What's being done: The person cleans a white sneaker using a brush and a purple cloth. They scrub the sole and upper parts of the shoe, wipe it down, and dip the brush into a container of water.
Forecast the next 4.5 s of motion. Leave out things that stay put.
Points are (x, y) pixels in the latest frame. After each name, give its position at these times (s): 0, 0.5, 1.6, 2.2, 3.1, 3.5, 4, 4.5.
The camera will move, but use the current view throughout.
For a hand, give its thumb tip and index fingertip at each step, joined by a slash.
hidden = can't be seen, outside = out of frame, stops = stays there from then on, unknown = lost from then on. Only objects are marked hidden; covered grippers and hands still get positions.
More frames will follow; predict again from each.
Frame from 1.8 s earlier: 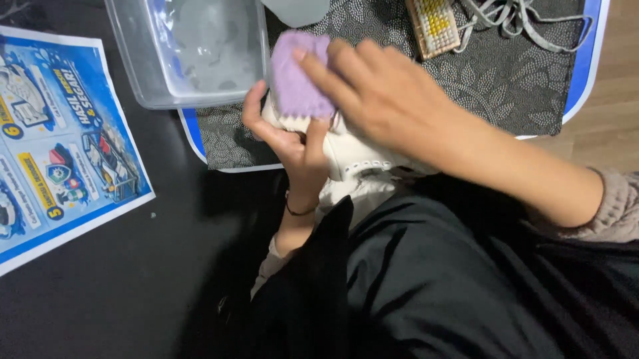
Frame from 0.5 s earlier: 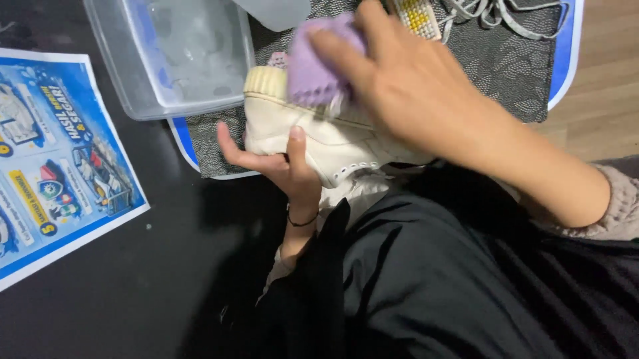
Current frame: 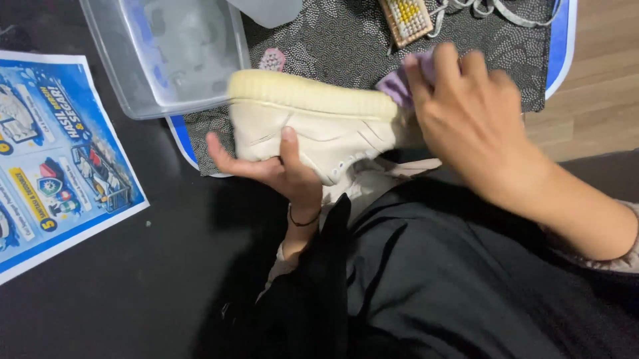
white sneaker: (319, 122) (292, 121) (288, 107) (263, 94) (335, 119) (331, 115) (345, 104) (389, 78)
purple cloth: (404, 82) (405, 80) (505, 28) (505, 39) (490, 38) stops
wooden brush with yellow and white bristles: (405, 17) (405, 17) (405, 17) (405, 17) (412, 2) (442, 6) outside outside
left hand: (285, 134)/(210, 138) (262, 138)/(185, 153) (248, 119)/(133, 122) (271, 124)/(115, 92) (399, 170)/(439, 162) (431, 171)/(401, 144) (404, 162)/(410, 156) (404, 174)/(413, 163)
right hand: (423, 90)/(403, 57) (426, 98)/(412, 62) (476, 64)/(507, 7) (476, 59)/(527, 9) (422, 29)/(455, 18) (447, 43)/(505, 5) (571, 23)/outside outside

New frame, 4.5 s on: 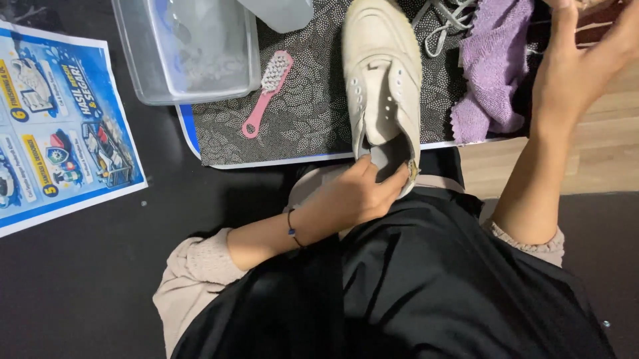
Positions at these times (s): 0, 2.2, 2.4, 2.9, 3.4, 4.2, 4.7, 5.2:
white sneaker: (381, 90) (320, 61) stops
wooden brush with yellow and white bristles: (591, 8) outside stops
pink handled brush: (268, 92) (263, 89) (263, 101) (226, 122) (152, 47) (191, 44) (160, 7) (137, 22)
left hand: (389, 183)/(400, 174) (256, 120)/(251, 113) (253, 124)/(253, 129) (242, 151)/(248, 151) (238, 112)/(200, 96) (246, 106)/(210, 95) (245, 107)/(203, 97) (243, 109)/(208, 96)

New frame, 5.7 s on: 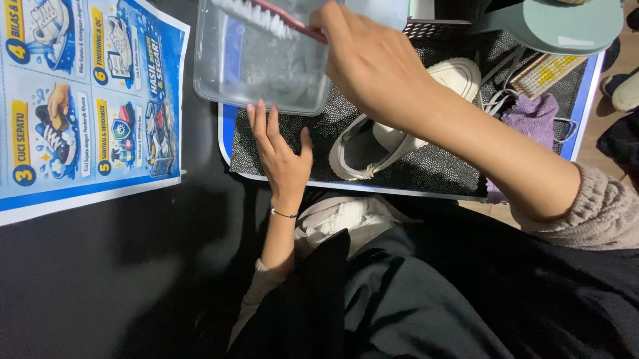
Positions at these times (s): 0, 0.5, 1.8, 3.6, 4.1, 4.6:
white sneaker: (391, 135) (391, 135) (408, 130) (377, 131) (369, 133) (414, 143)
pink handled brush: (278, 20) (312, 79) (345, 33) hidden hidden (460, 97)
left hand: (303, 125)/(274, 107) (301, 126)/(274, 107) (403, 151)/(372, 134) (447, 164)/(417, 106) (423, 143)/(403, 162) (399, 133)/(401, 122)
right hand: (336, 54)/(324, 38) (364, 87)/(347, 76) (393, 54)/(377, 66) unknown

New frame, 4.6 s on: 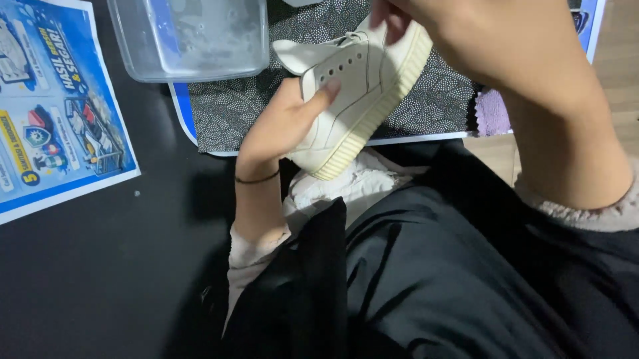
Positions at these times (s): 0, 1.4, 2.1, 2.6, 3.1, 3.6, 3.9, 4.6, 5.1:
white sneaker: (354, 90) (358, 102) (365, 86) (364, 78) (372, 55) (367, 74) (366, 60) (371, 72) (372, 72)
pink handled brush: (391, 20) (398, 104) (358, 123) (355, 109) (369, 82) (409, 50) (362, 94) (412, 43) (416, 42)
left hand: (337, 82)/(349, 66) (306, 78)/(356, 69) (302, 60)/(352, 53) (300, 50)/(354, 45) (313, 29)/(369, 39) (322, 39)/(366, 63) (316, 39)/(373, 50) (328, 42)/(365, 48) (332, 73)/(335, 40)
right hand: (445, 21)/(383, 20) (423, 133)/(407, 115) (397, 136)/(384, 119) (390, 124)/(382, 111) (397, 111)/(382, 96) (416, 101)/(408, 85) (395, 112)/(382, 98) (424, 108)/(419, 101) (424, 101)/(419, 108)

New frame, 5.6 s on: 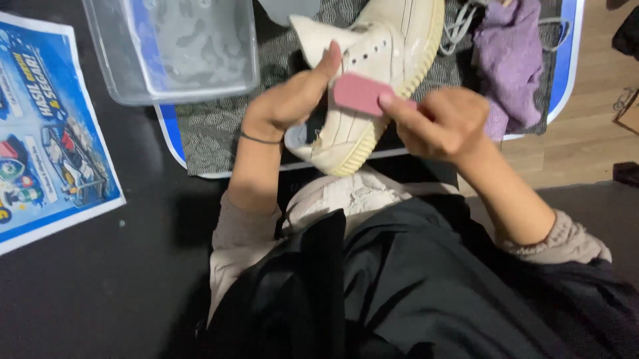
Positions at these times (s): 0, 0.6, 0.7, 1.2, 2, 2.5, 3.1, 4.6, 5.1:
pink handled brush: (369, 97) (353, 134) (384, 75) (420, 42) (419, 44) (379, 102) (394, 73) (393, 100) (383, 104)
left hand: (332, 42)/(369, 75) (336, 40)/(373, 51) (334, 39)/(369, 51) (339, 46)/(369, 59) (329, 44)/(331, 54) (323, 35)/(362, 60) (326, 25)/(348, 38) (313, 62)/(356, 100) (305, 56)/(376, 105)
right hand: (399, 122)/(382, 111) (387, 137)/(376, 115) (412, 112)/(393, 99) (432, 102)/(419, 73) (429, 100)/(414, 74) (406, 125)/(389, 109) (414, 118)/(406, 113) (420, 104)/(401, 104) (397, 107)/(390, 96)

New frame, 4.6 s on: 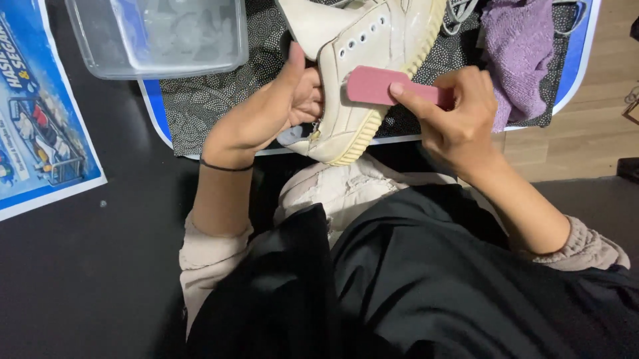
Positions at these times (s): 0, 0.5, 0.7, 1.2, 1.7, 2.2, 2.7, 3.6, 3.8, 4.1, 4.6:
pink handled brush: (389, 89) (378, 92) (373, 104) (372, 108) (370, 108) (375, 93) (376, 90) (352, 151) (351, 141) (346, 156) (358, 123)
left hand: (299, 44)/(350, 87) (290, 37)/(370, 93) (287, 36)/(367, 102) (313, 38)/(361, 92) (324, 39)/(348, 71) (333, 40)/(361, 71) (326, 34)/(346, 69) (319, 31)/(346, 76) (317, 30)/(351, 66) (321, 33)/(337, 80) (312, 32)/(319, 89)
right hand: (418, 94)/(397, 94) (393, 96)/(385, 84) (420, 88)/(385, 83) (401, 84)/(379, 84) (404, 82)/(382, 79) (401, 88)/(384, 78) (407, 87)/(380, 94) (382, 131)/(353, 130) (377, 133)/(355, 132) (373, 142)/(346, 142) (384, 115)/(352, 121)

